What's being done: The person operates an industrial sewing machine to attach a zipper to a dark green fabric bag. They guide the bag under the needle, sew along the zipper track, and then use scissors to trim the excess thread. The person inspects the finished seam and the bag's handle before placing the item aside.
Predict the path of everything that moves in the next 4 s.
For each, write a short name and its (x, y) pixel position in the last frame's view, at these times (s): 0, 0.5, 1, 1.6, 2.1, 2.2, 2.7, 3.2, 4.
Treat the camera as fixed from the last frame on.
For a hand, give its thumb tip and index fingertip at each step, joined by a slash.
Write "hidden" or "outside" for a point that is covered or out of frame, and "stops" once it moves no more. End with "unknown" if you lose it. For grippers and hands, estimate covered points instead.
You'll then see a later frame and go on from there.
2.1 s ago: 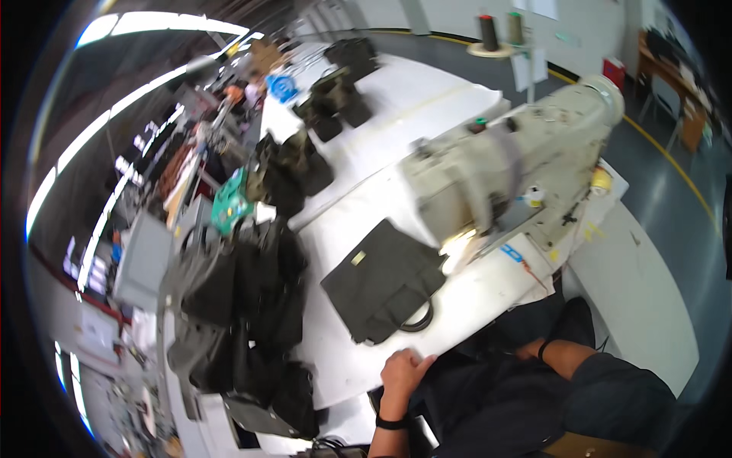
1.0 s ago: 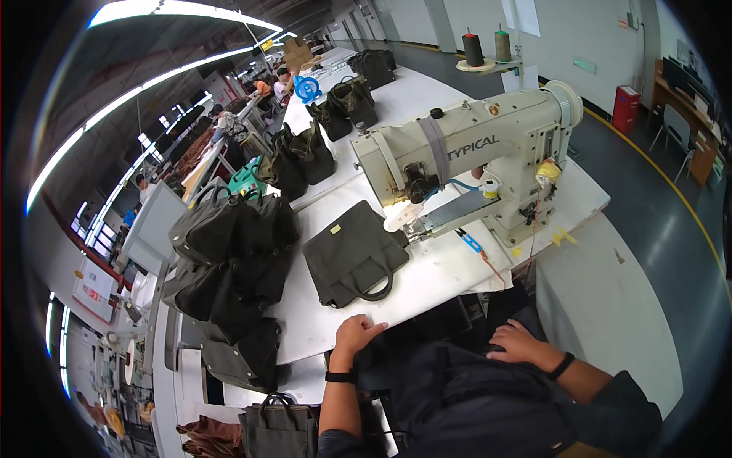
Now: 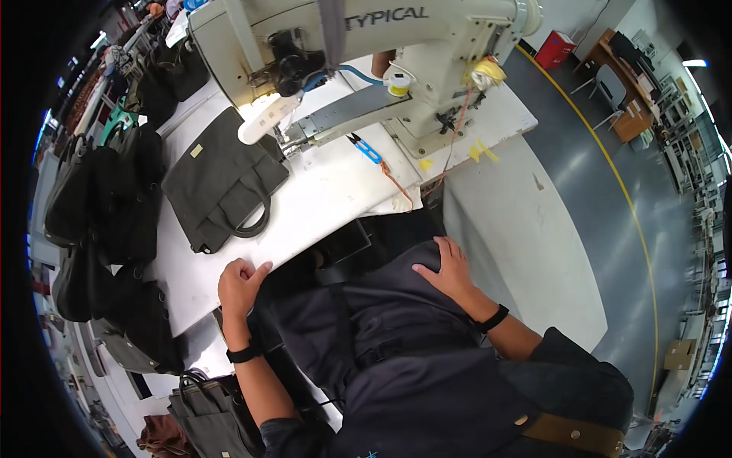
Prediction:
left hand: (267, 266)/(248, 282) (275, 273)/(254, 285) (266, 271)/(250, 285) (266, 267)/(252, 283) (267, 265)/(256, 280) (260, 266)/(253, 277) (203, 264)/(192, 262) (202, 262)/(198, 255) (212, 254)/(196, 252)
right hand: (417, 267)/(436, 239) (417, 266)/(430, 254) (393, 270)/(410, 273) (398, 290)/(413, 283) (380, 296)/(385, 279) (344, 302)/(351, 287) (309, 318)/(313, 313) (323, 333)/(328, 327) (372, 291)/(367, 281)

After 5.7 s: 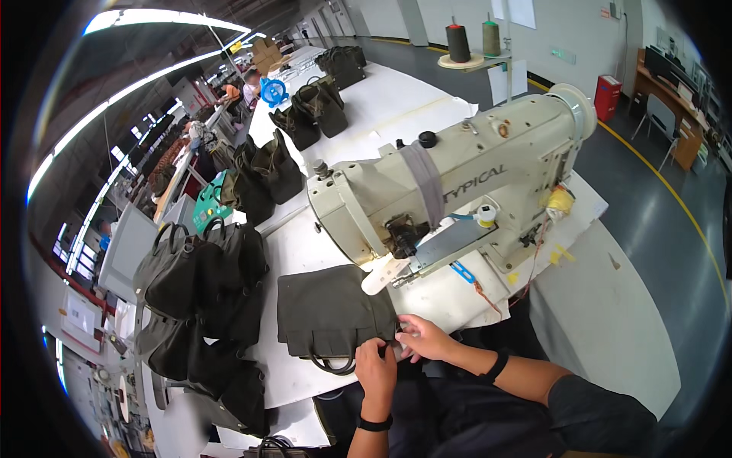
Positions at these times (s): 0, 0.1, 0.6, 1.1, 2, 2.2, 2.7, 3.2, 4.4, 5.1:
dark green fabric bag: (335, 311) (334, 309) (330, 303) (328, 304) (338, 306) (340, 306) (341, 298) (341, 301) (330, 300) (313, 277)
left hand: (388, 346)/(384, 344) (390, 347)/(386, 345) (403, 340)/(398, 333) (414, 351)/(403, 339) (350, 370)/(349, 367) (337, 374)/(338, 369) (343, 353)/(353, 342) (373, 346)/(374, 337) (313, 321)/(328, 300) (295, 286)/(315, 271)
right hand: (398, 336)/(398, 318) (398, 335)/(397, 316) (403, 325)/(400, 306) (402, 322)/(399, 303) (414, 312)/(407, 296) (414, 312)/(407, 297) (418, 304)/(412, 291) (417, 304)/(408, 292) (410, 313)/(400, 312) (421, 311)/(416, 305)

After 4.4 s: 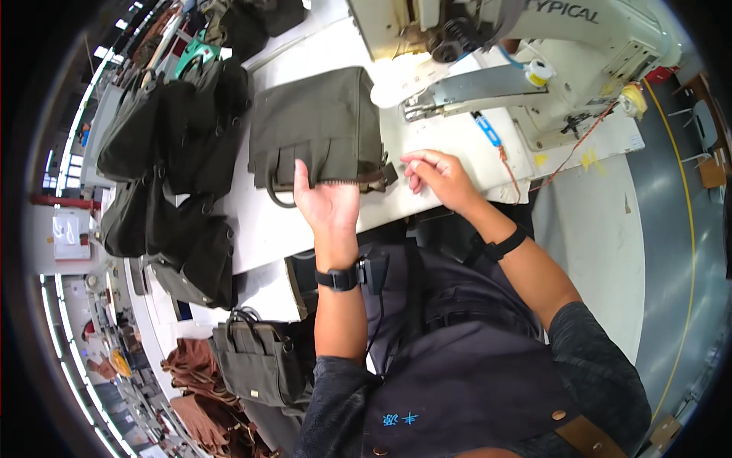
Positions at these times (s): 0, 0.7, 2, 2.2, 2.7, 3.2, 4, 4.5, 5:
dark green fabric bag: (317, 129) (297, 111) (343, 71) (337, 78) (333, 91) (327, 98) (326, 107) (322, 108) (333, 95)
left hand: (293, 162)/(314, 137) (276, 118)/(303, 101) (377, 52)/(396, 48) (354, 50)/(397, 47) (341, 72)/(380, 53) (335, 95)/(365, 70) (337, 117)/(360, 90) (373, 105)/(389, 89) (388, 105)/(401, 90)
right hand: (413, 165)/(401, 163) (432, 163)/(426, 154) (415, 79)/(410, 46) (423, 76)/(420, 45) (433, 84)/(436, 70) (422, 88)/(429, 82) (422, 105)/(428, 105) (421, 89)/(429, 74) (411, 84)/(412, 62)

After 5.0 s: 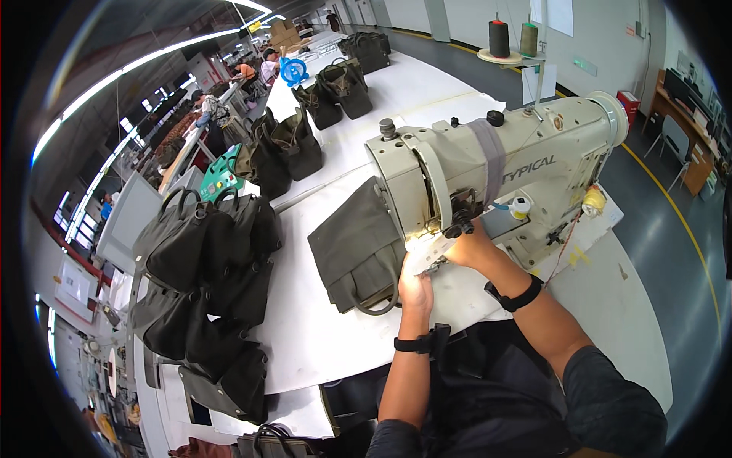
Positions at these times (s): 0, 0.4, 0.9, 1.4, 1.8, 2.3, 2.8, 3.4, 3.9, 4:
dark green fabric bag: (360, 246) (358, 246) (357, 247) (364, 243) (360, 248) (361, 260) (361, 258) (367, 264) (369, 257) (367, 256)
left hand: (405, 253)/(415, 238) (405, 254)/(414, 239) (408, 254)/(414, 237) (407, 251)/(420, 235) (408, 257)/(414, 246) (403, 253)/(414, 248) (417, 263)/(426, 264) (417, 270)/(424, 269) (426, 272)/(415, 271) (430, 268)/(418, 268)
right hand: (423, 235)/(422, 215) (422, 235)/(422, 215) (420, 233)/(418, 209) (429, 238)/(425, 220) (427, 232)/(429, 221) (424, 228)/(432, 225) (430, 230)/(436, 219) stops

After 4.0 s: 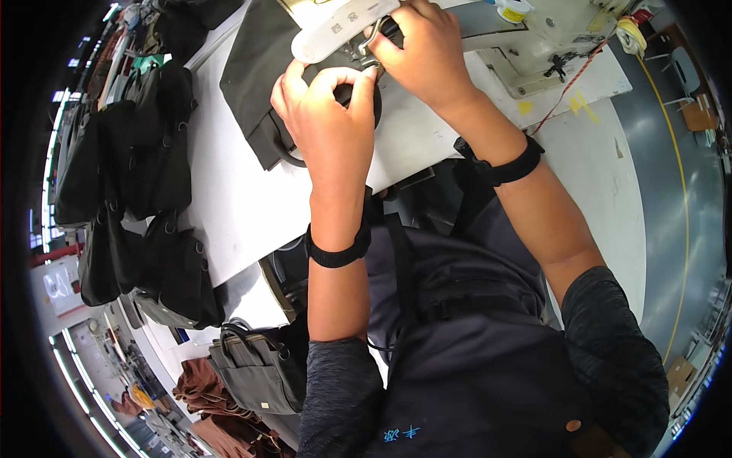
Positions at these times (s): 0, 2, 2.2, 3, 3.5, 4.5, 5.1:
left hand: (373, 78)/(355, 80) (339, 95)/(361, 70) (340, 92)/(362, 68) (339, 96)/(356, 75) (355, 94)/(355, 76) (342, 100)/(359, 76) (339, 95)/(356, 76)

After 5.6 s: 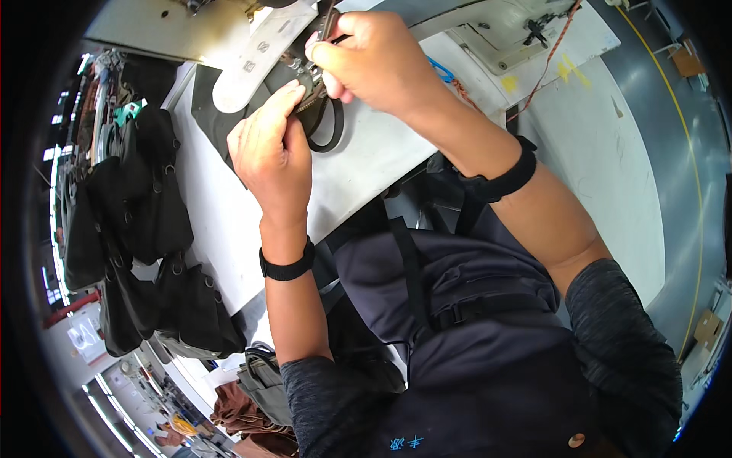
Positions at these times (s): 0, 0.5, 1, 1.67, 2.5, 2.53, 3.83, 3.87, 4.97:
dark green fabric bag: (234, 117) (231, 112) (224, 119) (226, 117) (292, 72) (291, 66) (232, 122) (230, 124) (229, 111)
left hand: (288, 116)/(300, 93) (299, 119)/(309, 92) (301, 117)/(304, 94) (304, 114)/(306, 93) (281, 110)/(274, 94) (280, 107)/(273, 91) (305, 103)/(306, 83) (305, 103)/(305, 83) (297, 108)/(305, 84)
right hand: (313, 52)/(322, 62) (344, 64)/(347, 73) (321, 93)/(321, 107) (322, 91)/(323, 104) (547, 107)/(541, 99) (558, 105)/(552, 94) (475, 67)/(468, 57) (448, 57)/(443, 45) (323, 46)/(340, 38)

